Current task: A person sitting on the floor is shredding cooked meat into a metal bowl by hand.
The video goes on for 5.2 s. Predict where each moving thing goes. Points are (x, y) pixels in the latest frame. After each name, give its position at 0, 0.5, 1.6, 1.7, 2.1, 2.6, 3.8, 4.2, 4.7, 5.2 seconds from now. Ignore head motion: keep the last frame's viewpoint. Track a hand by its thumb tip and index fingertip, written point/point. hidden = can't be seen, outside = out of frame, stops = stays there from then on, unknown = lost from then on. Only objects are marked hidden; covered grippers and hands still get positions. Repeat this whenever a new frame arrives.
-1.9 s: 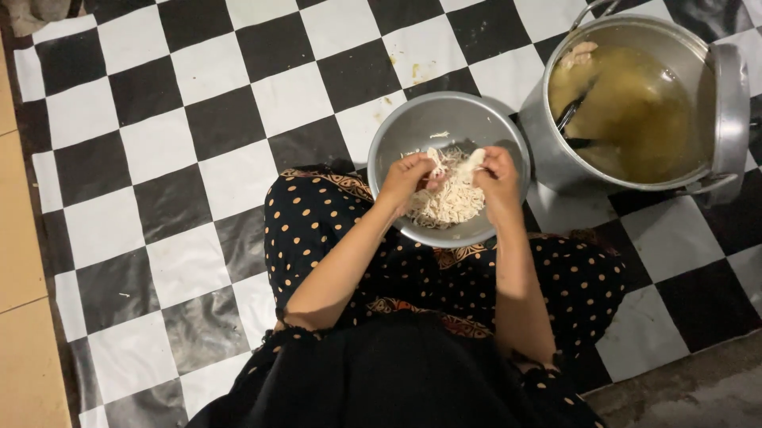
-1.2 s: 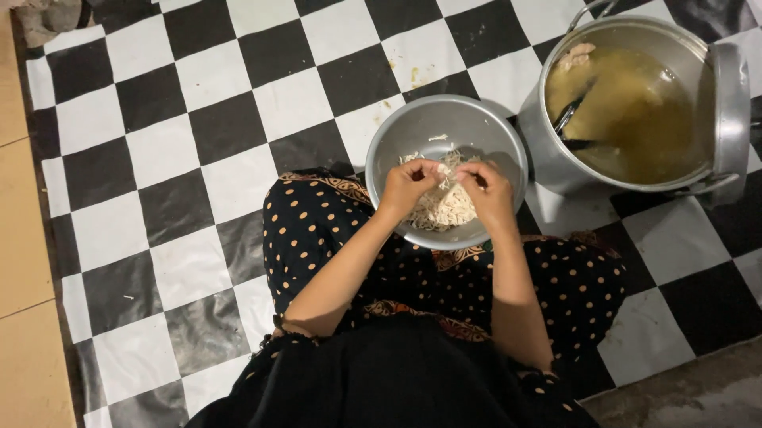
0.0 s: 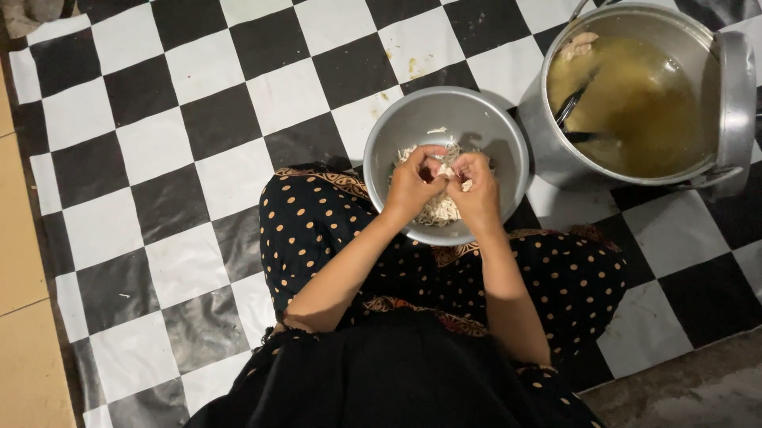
piece of cooked chicken: (446, 171) (450, 169) (452, 172) (453, 176) (456, 175) (474, 166) (453, 173) (450, 173) (452, 173) (459, 173)
left hand: (445, 180)/(444, 153) (446, 176)/(448, 157) (449, 179)/(452, 162) (451, 184)/(451, 156) (452, 182)/(448, 147) (454, 170)/(453, 162) (449, 182)/(446, 172) stops
right hand: (453, 179)/(457, 164) (467, 173)/(465, 162) (452, 181)/(454, 172) (460, 179)/(460, 171) (461, 178)/(463, 167) (491, 175)/(487, 165) (455, 180)/(461, 163) (454, 180)/(457, 170) (456, 182)/(457, 171) (461, 175)/(465, 164)

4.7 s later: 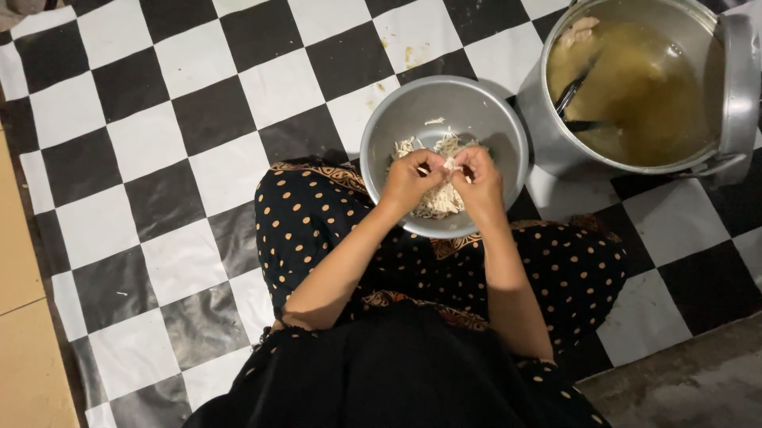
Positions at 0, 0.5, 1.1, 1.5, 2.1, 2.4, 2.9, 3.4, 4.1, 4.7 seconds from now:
piece of cooked chicken: hidden hidden hidden hidden hidden (453, 171) (452, 165) (438, 154) (433, 155) (442, 159)
left hand: (445, 174)/(443, 165) (446, 175)/(448, 167) (443, 167)/(445, 161) (445, 172)/(449, 167) (449, 197)/(440, 194) (448, 184)/(444, 179) (448, 170)/(443, 163) (445, 165)/(441, 154) (435, 165)/(433, 161) (440, 167)/(441, 159)
right hand: (455, 173)/(456, 161) (460, 165)/(464, 154) (470, 166)/(466, 160) (462, 168)/(460, 161) (489, 164)/(485, 157) (460, 179)/(467, 161) (459, 173)/(461, 158) (471, 164)/(488, 138) (483, 164)/(483, 153) (475, 168)/(468, 163)

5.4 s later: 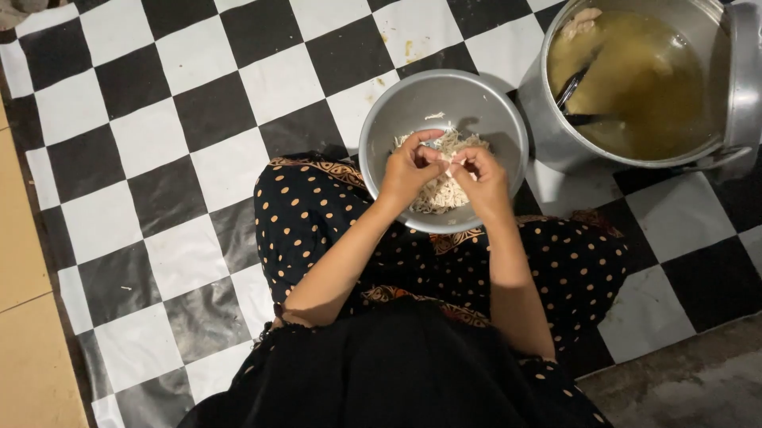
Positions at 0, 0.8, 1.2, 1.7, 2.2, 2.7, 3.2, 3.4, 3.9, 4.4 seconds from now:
left hand: (448, 168)/(443, 135) (444, 170)/(443, 141) (446, 169)/(445, 156) (444, 170)/(445, 162) (446, 168)/(447, 162) (445, 167)/(447, 164) (443, 169)/(445, 162) (446, 173)/(448, 168) (430, 186)/(429, 187) (455, 173)/(451, 164)
right hand: (451, 169)/(453, 160) (474, 164)/(466, 158) (472, 162)/(465, 156) (468, 165)/(466, 158) (469, 162)/(460, 154) (464, 158)/(459, 154) (463, 165)/(458, 159) (458, 170)/(459, 159) (479, 167)/(472, 158) (458, 167)/(469, 154)

